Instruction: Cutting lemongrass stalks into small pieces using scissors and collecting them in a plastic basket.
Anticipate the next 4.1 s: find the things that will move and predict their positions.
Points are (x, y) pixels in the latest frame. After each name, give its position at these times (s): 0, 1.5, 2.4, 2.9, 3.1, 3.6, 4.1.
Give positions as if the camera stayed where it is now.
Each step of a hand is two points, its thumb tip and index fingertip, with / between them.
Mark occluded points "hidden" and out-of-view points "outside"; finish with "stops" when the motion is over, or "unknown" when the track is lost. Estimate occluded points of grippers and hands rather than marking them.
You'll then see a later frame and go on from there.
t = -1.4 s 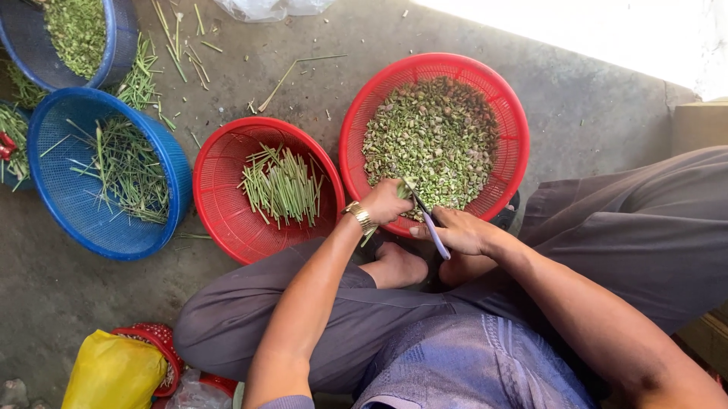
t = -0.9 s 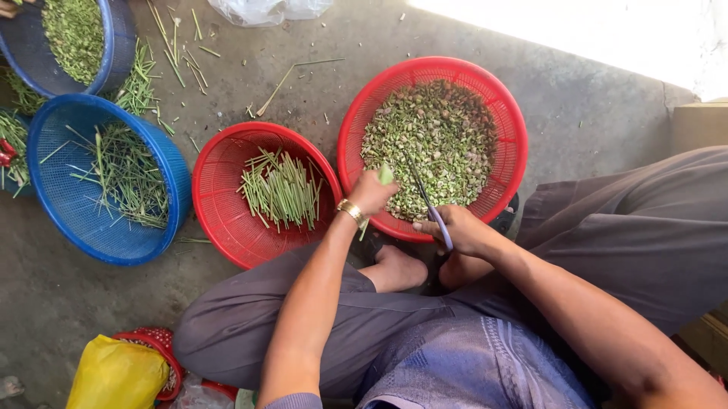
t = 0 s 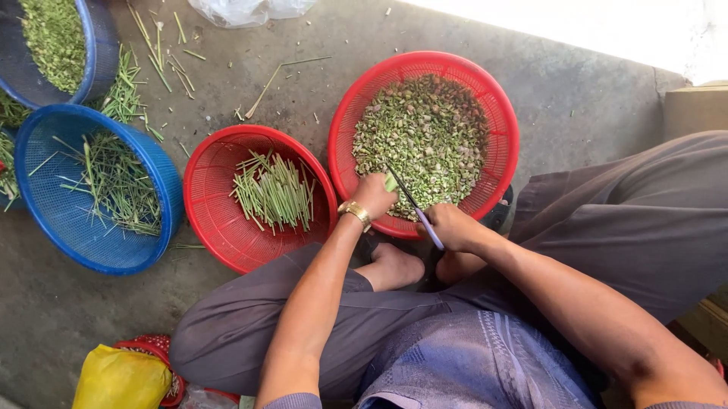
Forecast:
purple-handled scissors: (415, 208) (418, 215) (427, 167) (433, 162) (438, 159) (423, 204) (419, 207)
bunch of lemongrass stalks: (381, 194) (387, 202) (403, 208) (405, 211) (402, 207) (370, 178) (381, 193)
left hand: (391, 195)/(389, 194) (397, 208)/(390, 210) (419, 222)/(422, 189) (421, 214)/(420, 193) (418, 204)/(420, 202) (378, 161)/(380, 168) (392, 178)/(390, 189)
right hand: (416, 231)/(432, 238) (416, 231)/(437, 244) (413, 200)/(423, 193) (418, 197)/(425, 190) (420, 191)/(428, 186) (414, 213)/(429, 223) (418, 228)/(435, 238)

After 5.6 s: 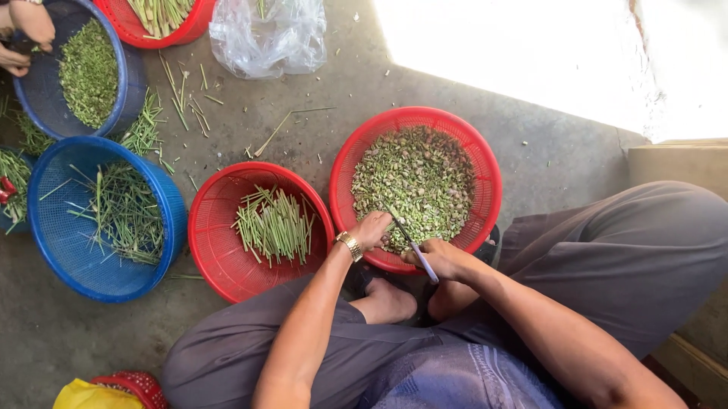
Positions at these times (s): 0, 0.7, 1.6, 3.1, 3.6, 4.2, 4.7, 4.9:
purple-handled scissors: (412, 244) (421, 213) (433, 187) (412, 234) (414, 237) (412, 231) (412, 236) (424, 218)
bunch of lemongrass stalks: (381, 226) (386, 218) (398, 229) (379, 220) (384, 226) (383, 219) stops
left hand: (387, 219)/(388, 230) (393, 211)/(402, 202) (410, 226)/(414, 225) (389, 212)/(387, 223) (394, 226)/(389, 235) (394, 211)/(391, 219) (393, 217)/(393, 224) (391, 211)/(393, 217)
right hand: (404, 258)/(426, 269) (407, 233)/(415, 233) (416, 220)/(421, 214) (411, 256)/(426, 266) (415, 255)/(431, 267) (397, 235)/(417, 258) (414, 259)/(427, 269) (409, 236)/(421, 246)

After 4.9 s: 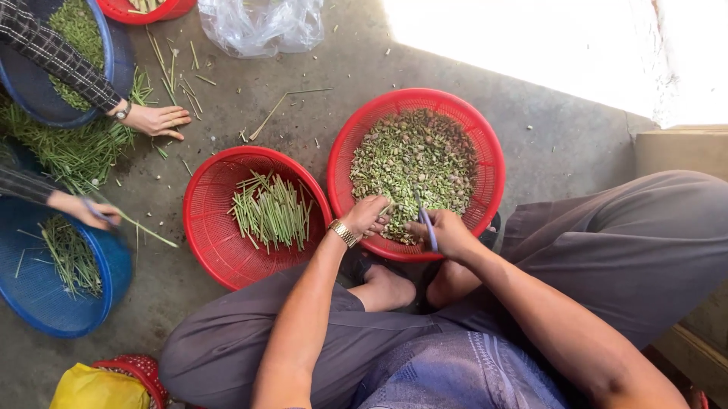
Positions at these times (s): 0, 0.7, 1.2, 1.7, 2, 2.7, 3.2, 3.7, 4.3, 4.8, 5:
purple-handled scissors: (422, 211) (415, 196) (420, 191) (421, 204) (415, 222) (413, 230) (410, 227) (410, 229) (414, 199) (436, 173) (438, 170)
bunch of lemongrass stalks: (379, 211) (397, 228) (400, 226) (374, 198) (379, 203) (383, 211) (385, 211) (386, 215) (401, 226) (399, 210) (399, 206)
left hand: (389, 204)/(390, 210) (409, 226)/(404, 238) (404, 235)/(400, 242) (385, 193)/(380, 201) (393, 199)/(385, 206) (391, 209)/(384, 218) (397, 209)/(391, 219) (395, 217)/(385, 222) (398, 230)/(399, 228) (404, 224)/(409, 208) (404, 206)/(407, 197)
right hand: (407, 230)/(419, 240) (404, 233)/(414, 222) (405, 230)/(414, 221) (418, 211)/(423, 229) (408, 233)/(422, 244) (414, 249)/(431, 260) (398, 241)/(417, 250) (410, 250)/(428, 261) (404, 227)/(411, 222) (413, 208)/(420, 205) (411, 207)/(417, 202)

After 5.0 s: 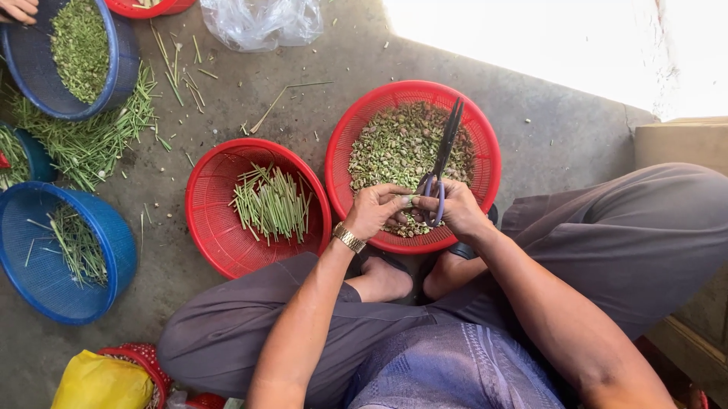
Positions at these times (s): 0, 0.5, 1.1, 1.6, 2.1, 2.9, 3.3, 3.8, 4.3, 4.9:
purple-handled scissors: (440, 166) (435, 179) (418, 214) stops
bunch of lemongrass stalks: (402, 201) (391, 191) (394, 198) (384, 188) (393, 189) (391, 196) (385, 187) (392, 192) stops
left hand: (406, 201)/(409, 193) (391, 189)/(389, 184) (401, 194)/(398, 190) (387, 184)/(385, 182) (398, 187)/(402, 186) (393, 193)/(392, 188) (389, 181)/(386, 179) (394, 193)/(394, 188) (401, 195)/(400, 189) (399, 197)/(397, 191)
right hand: (413, 202)/(420, 197) (416, 202)/(423, 210) (409, 227)/(424, 242) (408, 230)/(419, 247) (407, 224)/(419, 242) (411, 239)/(425, 256) (411, 220)/(417, 243) (407, 235)/(425, 252) (409, 225)/(420, 246) (410, 227)/(420, 249)

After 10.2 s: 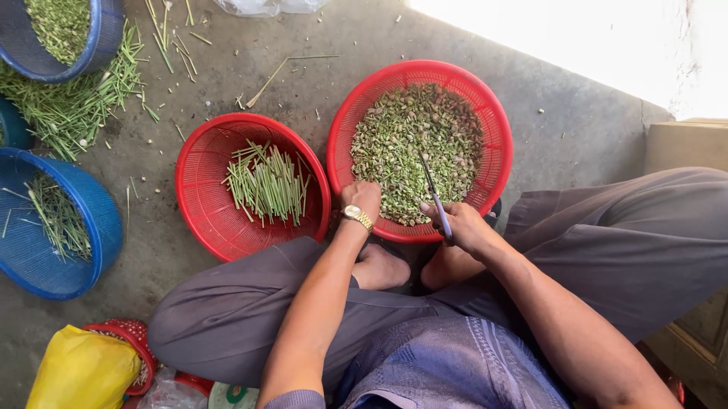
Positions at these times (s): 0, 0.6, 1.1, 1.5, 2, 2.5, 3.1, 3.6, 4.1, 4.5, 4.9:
purple-handled scissors: (435, 197) (434, 197) (421, 202) (424, 203) (422, 209) (422, 203) (420, 211) (437, 178) (438, 183) (418, 205) (417, 204)
bunch of lemongrass stalks: (366, 189) (376, 173) (387, 181) (385, 179) (394, 184) (393, 185) (390, 182) (412, 211) (393, 186) (393, 181) (388, 173)
left hand: (368, 193)/(371, 196) (385, 180)/(384, 180) (390, 184)/(394, 183) (385, 178)/(393, 182) (399, 189)/(401, 188) (397, 187)/(394, 200) (394, 190)/(392, 201) (406, 215)/(406, 216) (394, 181)/(395, 176) (394, 177)/(391, 174) (386, 178)/(386, 171)
right hand: (419, 211)/(436, 232) (420, 213)/(440, 232) (415, 214)/(432, 235) (418, 224)/(435, 239) (412, 221)/(434, 236) (419, 216)/(431, 235) (408, 226)/(434, 242) (418, 216)/(423, 207) (421, 203)/(428, 219) (415, 220)/(427, 238) (416, 224)/(425, 242)

